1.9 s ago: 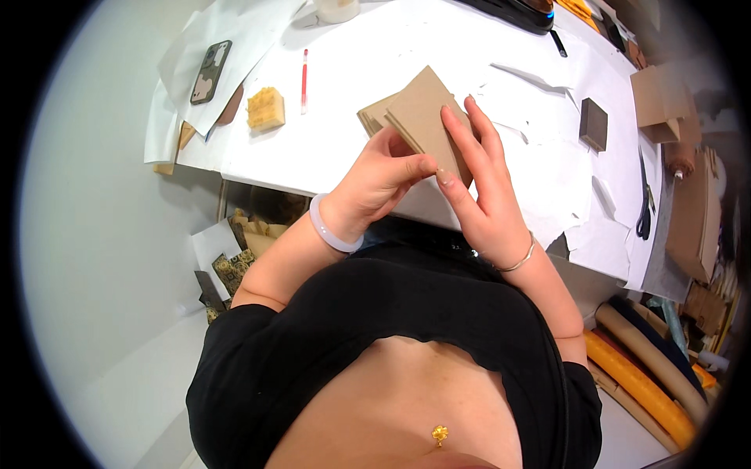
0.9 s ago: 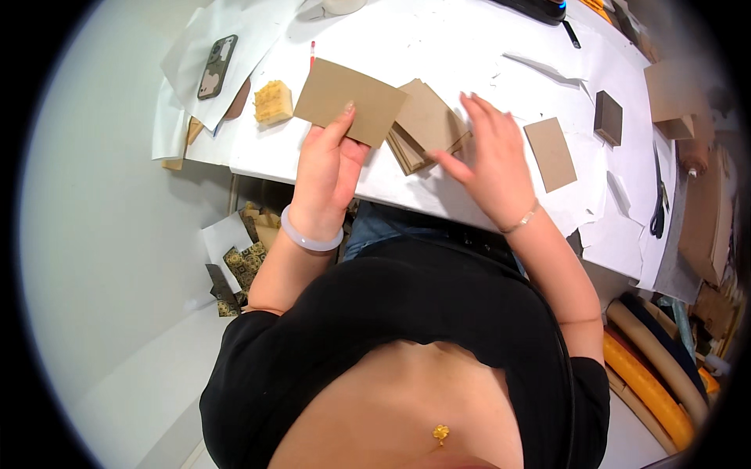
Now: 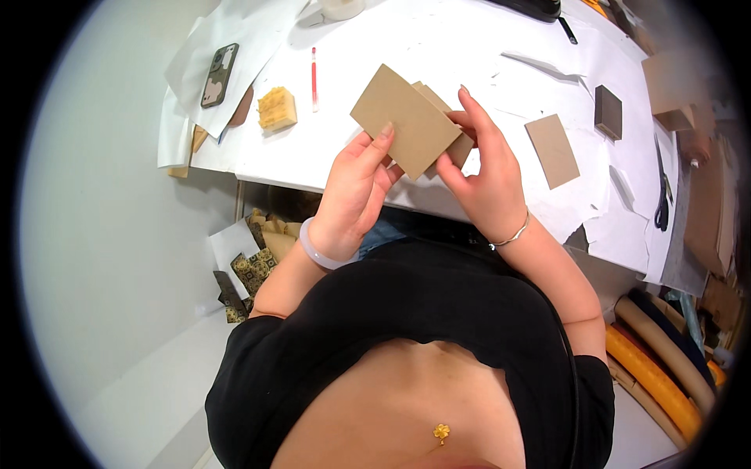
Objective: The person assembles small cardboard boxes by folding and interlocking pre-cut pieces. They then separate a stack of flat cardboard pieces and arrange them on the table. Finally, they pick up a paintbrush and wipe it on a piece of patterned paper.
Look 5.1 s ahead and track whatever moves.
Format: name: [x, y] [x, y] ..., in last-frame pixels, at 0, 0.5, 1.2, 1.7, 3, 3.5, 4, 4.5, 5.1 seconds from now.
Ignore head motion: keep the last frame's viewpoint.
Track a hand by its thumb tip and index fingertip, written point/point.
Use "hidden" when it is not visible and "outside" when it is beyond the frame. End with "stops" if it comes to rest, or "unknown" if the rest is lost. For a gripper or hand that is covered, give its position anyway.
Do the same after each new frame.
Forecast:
stack of medium cardboard pieces: [405, 121] [382, 129] [378, 159] [356, 160] [371, 153] [369, 155] [367, 156] [360, 158] [359, 162]
thick stack of narrow cardboard pieces: hidden [441, 117] [441, 117] [425, 125] [477, 46] stops
stack of wide cardboard pieces with a scribble: hidden hidden hidden [387, 107] [387, 107] [420, 100] [438, 74] [468, 72] [437, 105]
left hand: [385, 123]/[404, 118] [364, 129]/[365, 105] [378, 165]/[393, 102] [354, 147]/[371, 144] [365, 134]/[387, 142] [363, 138]/[385, 144] [363, 138]/[385, 144] [356, 141]/[381, 145] [354, 146]/[380, 149]
right hand: [439, 155]/[459, 94] [426, 163]/[419, 129] [407, 168]/[389, 151] [419, 167]/[451, 97] [424, 140]/[443, 89] [447, 128]/[460, 79] [444, 123]/[464, 80] [511, 93]/[460, 80] [440, 152]/[462, 106]

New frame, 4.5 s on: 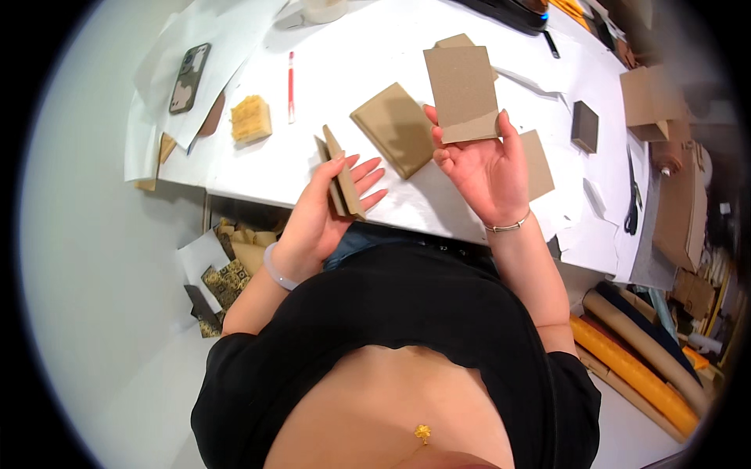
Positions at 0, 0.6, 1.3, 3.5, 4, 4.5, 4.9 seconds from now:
stack of medium cardboard pieces: [339, 174] [338, 178] [325, 185] [330, 165] [313, 169] stops
thick stack of narrow cardboard pieces: [455, 42] [455, 42] [483, 53] [583, 143] [569, 158] stops
stack of wide cardboard pieces with a scribble: [461, 94] [422, 122] [402, 132] [402, 132] [402, 132] [400, 135] [436, 121]
left hand: [337, 157]/[359, 158] [334, 162]/[358, 163] [320, 171]/[343, 167] [318, 141]/[353, 135] [301, 150]/[331, 143] unknown
right hand: [498, 113]/[447, 98] [422, 169]/[446, 123] [490, 66]/[490, 59] [586, 160]/[598, 160] [489, 150]/[516, 127] [420, 173]/[442, 122] [436, 170]/[495, 126]

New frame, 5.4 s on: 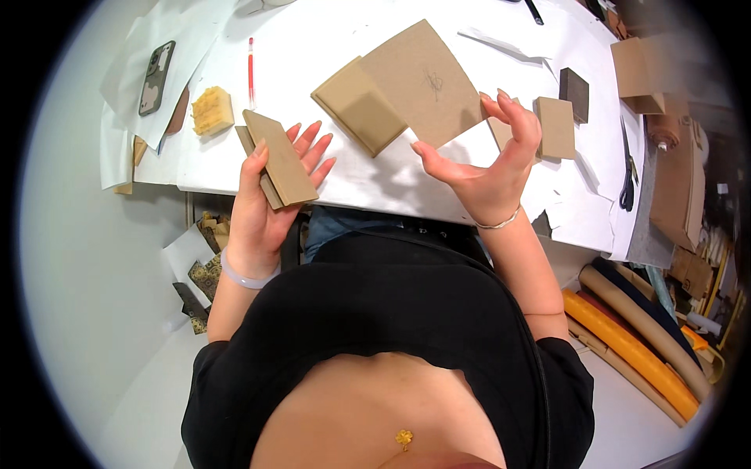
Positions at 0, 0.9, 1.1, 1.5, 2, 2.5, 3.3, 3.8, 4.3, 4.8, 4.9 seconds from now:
stack of medium cardboard pieces: [278, 161] [260, 164] [258, 158] [243, 157] [249, 156] [256, 164] [265, 167] [269, 141] [247, 147] stops
thick stack of narrow cardboard pieces: [556, 128] [556, 128] [556, 128] [556, 128] [556, 128] [556, 128] [506, 101] stops
stack of wide cardboard pieces with a scribble: [425, 84] [364, 101] [364, 100] [398, 66] [379, 82] [368, 105] [368, 105] [357, 96] [396, 86] [324, 132] [319, 136]
left hand: [260, 141]/[301, 127] [265, 144]/[298, 128] [252, 138]/[287, 123] [245, 139]/[280, 123] [246, 139]/[283, 121] [228, 142]/[267, 122] [261, 143]/[289, 129] [298, 160]/[254, 109] [319, 146]/[289, 98] [347, 191]/[331, 86] [346, 204]/[320, 77]
right hand: [424, 141]/[504, 93] [381, 137]/[396, 100] [370, 142]/[390, 95] [408, 99]/[418, 72] [388, 128]/[405, 83] [480, 104]/[514, 76] [491, 115]/[514, 94] [371, 140]/[379, 93] [400, 134]/[407, 85] [361, 197]/[351, 139] [360, 201]/[348, 145]

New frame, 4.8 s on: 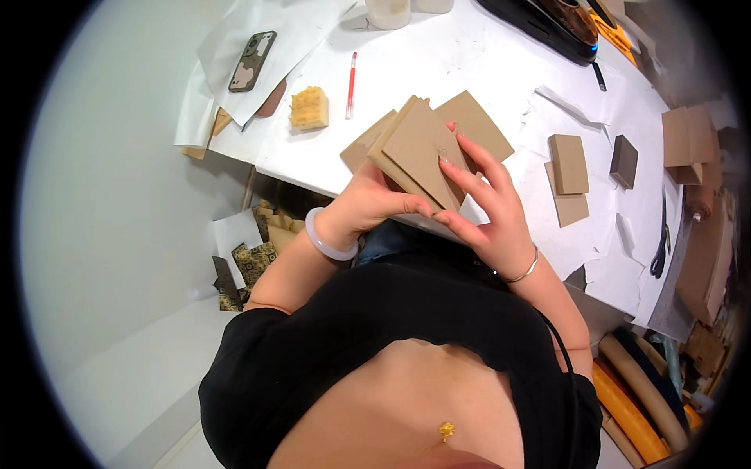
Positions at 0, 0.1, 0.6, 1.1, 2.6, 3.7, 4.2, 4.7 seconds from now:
stack of medium cardboard pieces: [364, 145] [364, 145] [364, 145] [364, 145] [364, 145] [364, 145] [378, 158] [475, 151]
thick stack of narrow cardboard pieces: [568, 164] [568, 164] [568, 164] [568, 164] [566, 160] [491, 49] [498, 54] [498, 54]
stack of wide cardboard pieces with a scribble: [422, 155] [418, 156] [419, 159] [375, 152] [351, 149] [371, 164] [310, 138] [382, 147]
left hand: [434, 208]/[431, 117] [435, 218]/[422, 107] [434, 222]/[418, 104] [378, 159]/[369, 109] [343, 153]/[344, 126] [362, 164]/[364, 142] [299, 141]/[303, 121] [383, 150]/[382, 134]
right hand: [438, 218]/[443, 166] [437, 221]/[441, 171] [438, 223]/[436, 177] [441, 187]/[463, 129] [554, 171]/[592, 156] [485, 63]/[500, 48] [399, 172]/[372, 128] [473, 175]/[496, 135]

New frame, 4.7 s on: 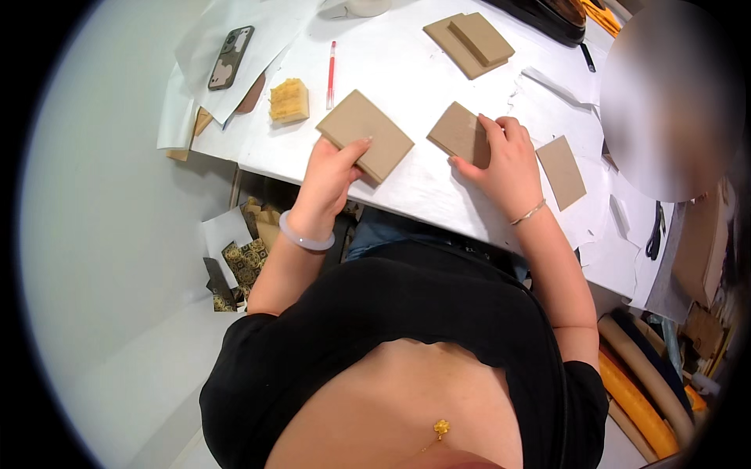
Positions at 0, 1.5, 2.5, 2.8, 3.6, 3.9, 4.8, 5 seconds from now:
stack of medium cardboard pieces: [461, 135] [488, 146] stops
stack of wide cardboard pieces with a scribble: [365, 135] [397, 121] stops
plastic jar of white glue: [368, 6] outside outside outside outside stops
round translucent jar lid: hidden outside [397, 27] stops
left hand: [366, 138]/[365, 121] outside [347, 3]/outside outside [289, 110]/[251, 75] [317, 145]/[294, 117] [320, 147]/[306, 124] [317, 149]/[306, 125]
right hand: [460, 160]/[483, 119] outside [419, 15]/[428, 27] outside outside outside outside outside

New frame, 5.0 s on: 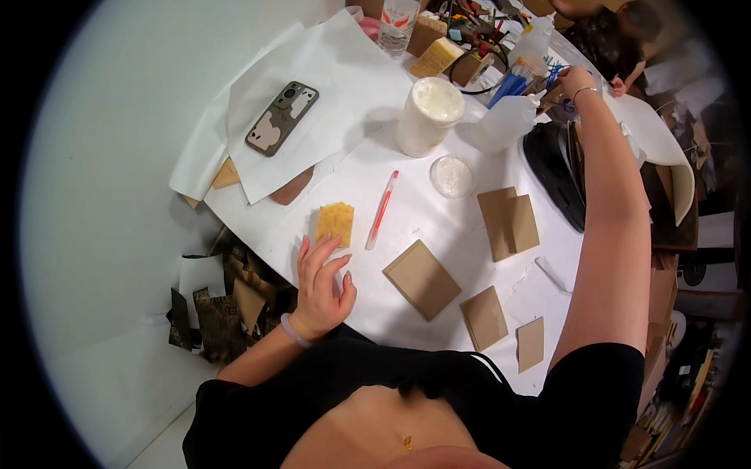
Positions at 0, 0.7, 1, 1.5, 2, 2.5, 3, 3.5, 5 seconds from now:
right hand: [563, 78]/[563, 75] [557, 81]/[554, 78] [572, 72]/[565, 68] [569, 73]/[569, 69] [567, 79]/[567, 51] [560, 82]/[568, 58] [557, 89]/[558, 68] [551, 88]/[552, 85] [550, 89]/[556, 90]

